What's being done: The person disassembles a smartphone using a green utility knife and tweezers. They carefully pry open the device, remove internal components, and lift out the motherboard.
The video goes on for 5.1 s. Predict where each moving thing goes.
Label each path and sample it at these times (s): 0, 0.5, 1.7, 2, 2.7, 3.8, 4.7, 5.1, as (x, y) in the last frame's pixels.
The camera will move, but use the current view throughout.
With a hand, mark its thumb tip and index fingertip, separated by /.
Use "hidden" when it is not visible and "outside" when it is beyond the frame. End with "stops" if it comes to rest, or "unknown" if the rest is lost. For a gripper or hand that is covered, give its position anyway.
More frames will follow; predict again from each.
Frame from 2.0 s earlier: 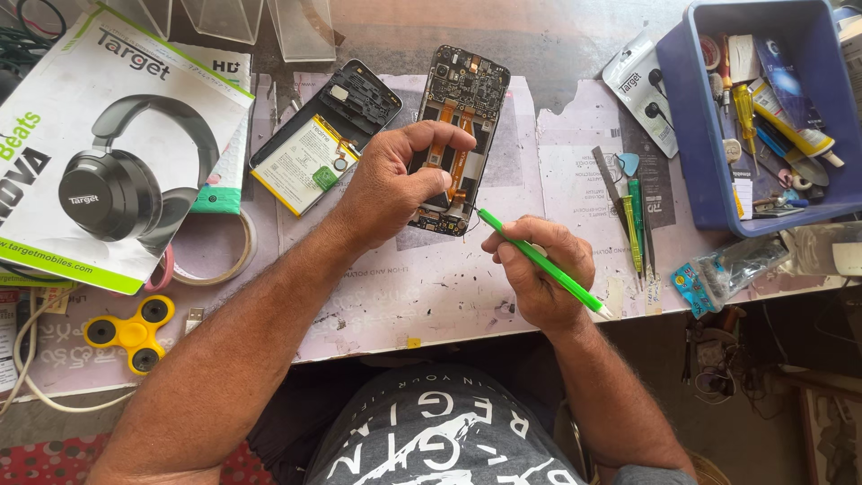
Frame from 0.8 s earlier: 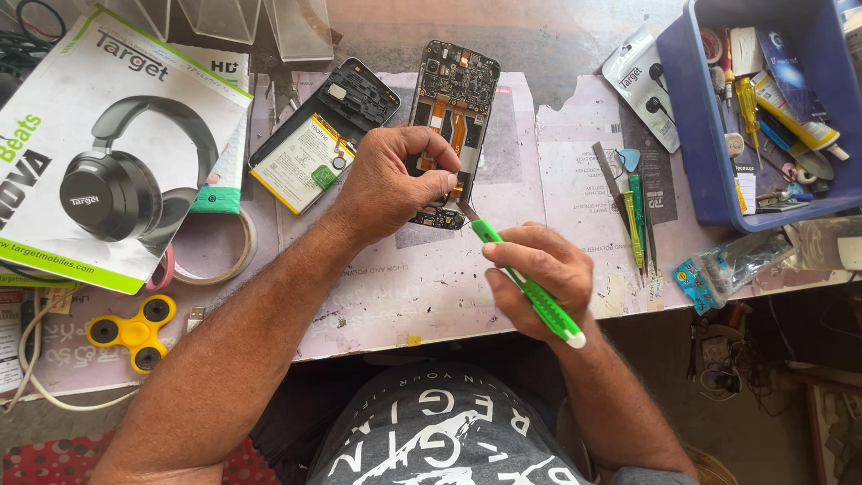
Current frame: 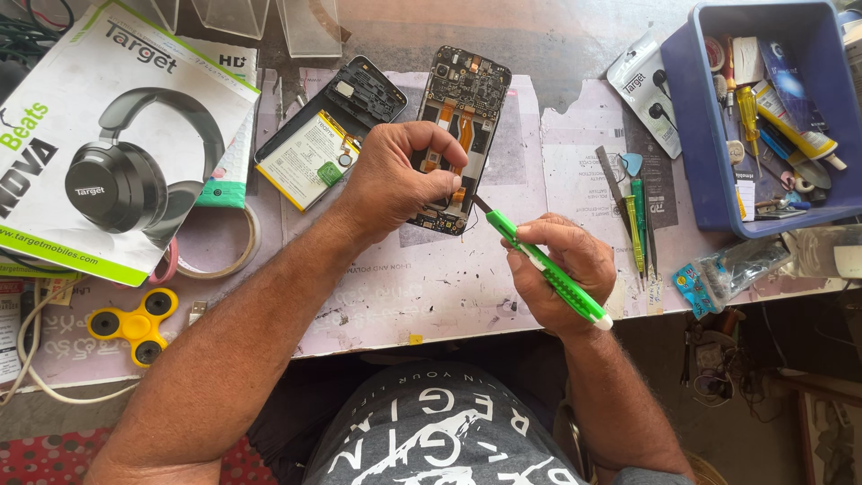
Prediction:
opened smartphone with exposed circuit board: (455, 140) (448, 134) (462, 131) (460, 124) (457, 122) (445, 118) (434, 112) (433, 107)
green utility knife: (545, 267) (579, 304) (504, 264) (508, 267) (558, 266) (589, 258) (507, 215) (507, 215)
left hand: (460, 183)/(463, 168) (440, 166)/(438, 140) (453, 178)/(463, 171) (451, 176)/(461, 169) (452, 171)/(460, 167) (448, 163)/(456, 159) (442, 155)/(449, 145) (440, 152)/(447, 143)
right hand: (512, 249)/(523, 229) (540, 291)/(567, 267) (486, 262)/(467, 239) (487, 270)/(472, 240) (512, 253)/(526, 234) (541, 261)/(553, 231) (590, 213)/(593, 196) (642, 239)/(660, 221)

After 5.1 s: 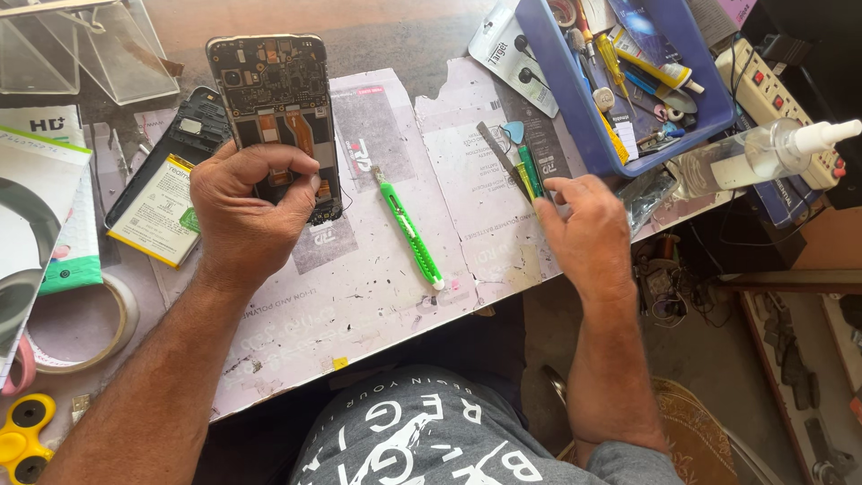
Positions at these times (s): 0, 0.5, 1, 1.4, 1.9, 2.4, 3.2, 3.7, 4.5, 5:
opened smartphone with exposed circuit board: (283, 135) (282, 135) (288, 134) (285, 132) (240, 127) (252, 128) (244, 123) (233, 126) (255, 123) (252, 122)
dark metal tweezers: hidden hidden (554, 197) (469, 245) (391, 246) (374, 238) (384, 234) (378, 238) (375, 238) (382, 228)
left hand: (307, 177)/(310, 167) (309, 177)/(311, 166) (312, 176)/(316, 164) (314, 174)/(313, 167) (286, 170)/(279, 160) (296, 173)/(287, 163) (289, 168)/(281, 157) (281, 159)/(269, 152) (294, 168)/(288, 160) (293, 166)/(286, 157)
right hand: (536, 205)/(547, 184) (550, 202)/(559, 178) (546, 199)/(552, 177) (454, 247)/(472, 234) (365, 233)/(380, 227) (351, 227)/(363, 223) (360, 222)/(377, 220) (353, 226)/(371, 224) (351, 225)/(367, 224) (358, 216)/(374, 215)

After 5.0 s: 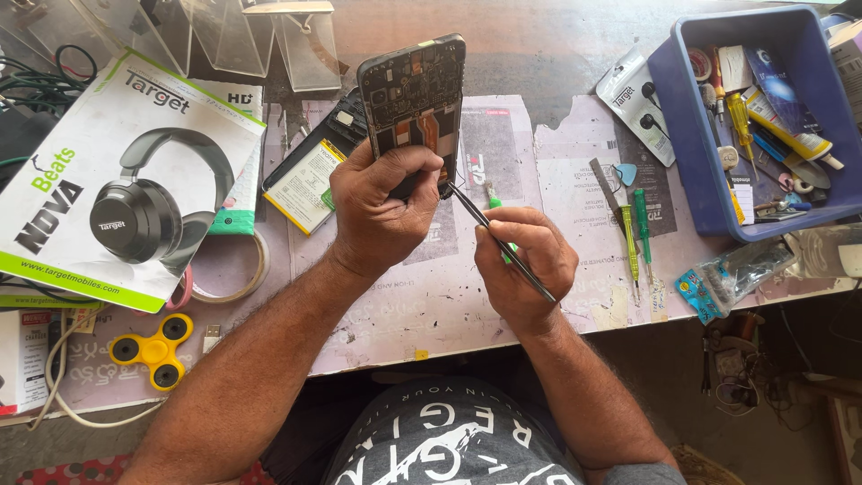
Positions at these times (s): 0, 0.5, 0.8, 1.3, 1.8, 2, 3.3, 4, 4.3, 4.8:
opened smartphone with exposed circuit board: (415, 124) (418, 124) (414, 124) (417, 124) (414, 124) (415, 124) (410, 121) (407, 120) (413, 122) (420, 146)
dark metal tweezers: (501, 242) (502, 245) (503, 245) (500, 243) (502, 245) (494, 249) (523, 246) (518, 237) (536, 250) (530, 324)
right hand: (477, 226)/(495, 228) (477, 227)/(494, 227) (479, 227)/(496, 228) (480, 226)/(497, 227) (479, 229)/(498, 230) (470, 232)/(487, 232) (499, 236)/(522, 222) (494, 240)/(508, 235) (502, 257)/(529, 247) (510, 334)/(500, 324)

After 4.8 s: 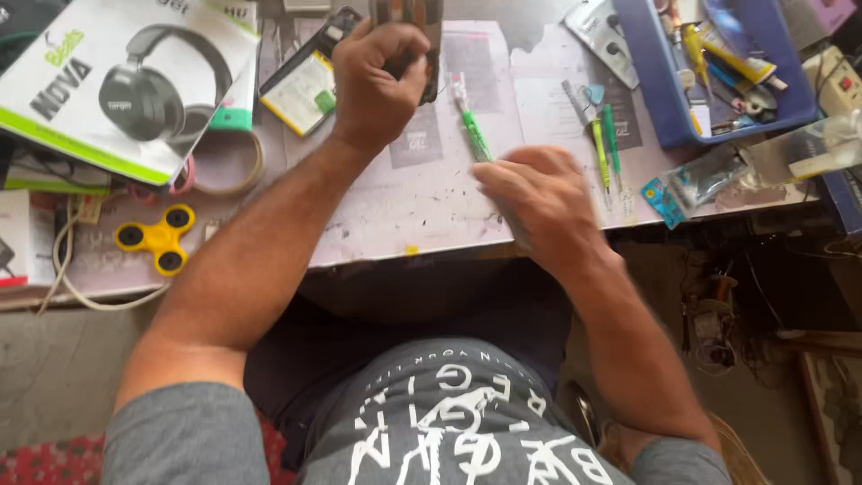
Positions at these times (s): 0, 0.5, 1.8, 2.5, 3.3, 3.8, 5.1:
opened smartphone with exposed circuit board: (407, 27) (390, 2) (410, 9) (410, 3) (402, 14) (407, 14) (408, 6)
dark metal tweezers: (509, 216) (456, 160) (456, 160) (487, 125) (532, 73) (527, 19) (481, 120)
left hand: (421, 60)/(419, 55) (406, 46)/(409, 35) (417, 57)/(422, 36) (423, 49)/(427, 39) (420, 56)/(419, 42) (426, 56)/(425, 39) (430, 46)/(423, 36)
right hand: (490, 198)/(480, 180) (468, 325)/(455, 318) (415, 294)/(419, 288) (459, 158)/(458, 143) (511, 65)/(524, 31) (510, 31)/outside (462, 101)/(474, 87)

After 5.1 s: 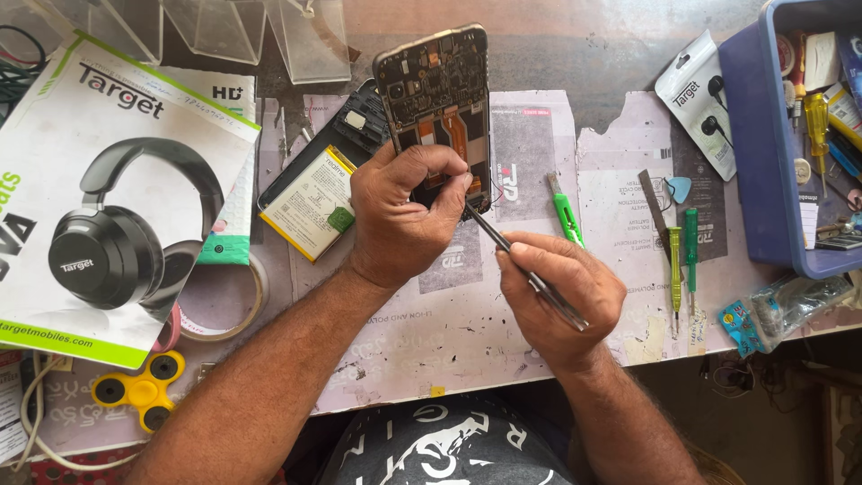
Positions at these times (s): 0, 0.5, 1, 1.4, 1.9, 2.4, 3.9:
dark metal tweezers: (525, 265) (540, 257) (525, 258) (533, 249) (535, 246) stops
right hand: (503, 254)/(521, 250) (512, 245)/(532, 241) (507, 246)/(521, 241) (513, 240)/(528, 235) stops

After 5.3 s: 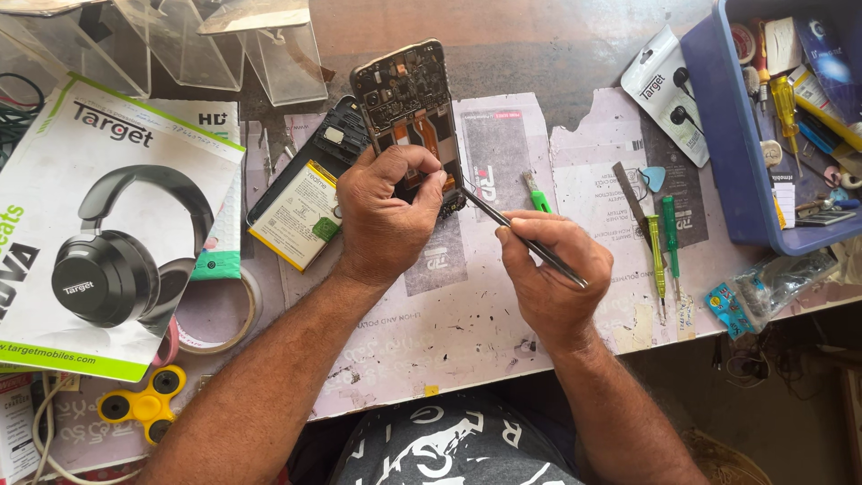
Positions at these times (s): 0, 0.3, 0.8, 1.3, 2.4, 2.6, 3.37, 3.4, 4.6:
dark metal tweezers: (523, 237) (521, 239) (537, 257) (522, 251) (525, 246) (514, 250) (519, 251) (520, 248) (527, 244)
right hand: (501, 231)/(514, 225) (503, 231)/(519, 225) (515, 242)/(540, 241) (503, 240)/(523, 234) (502, 232)/(522, 229) (492, 238)/(512, 234) (491, 236)/(504, 235) (493, 233)/(505, 232) (504, 230)/(520, 228)

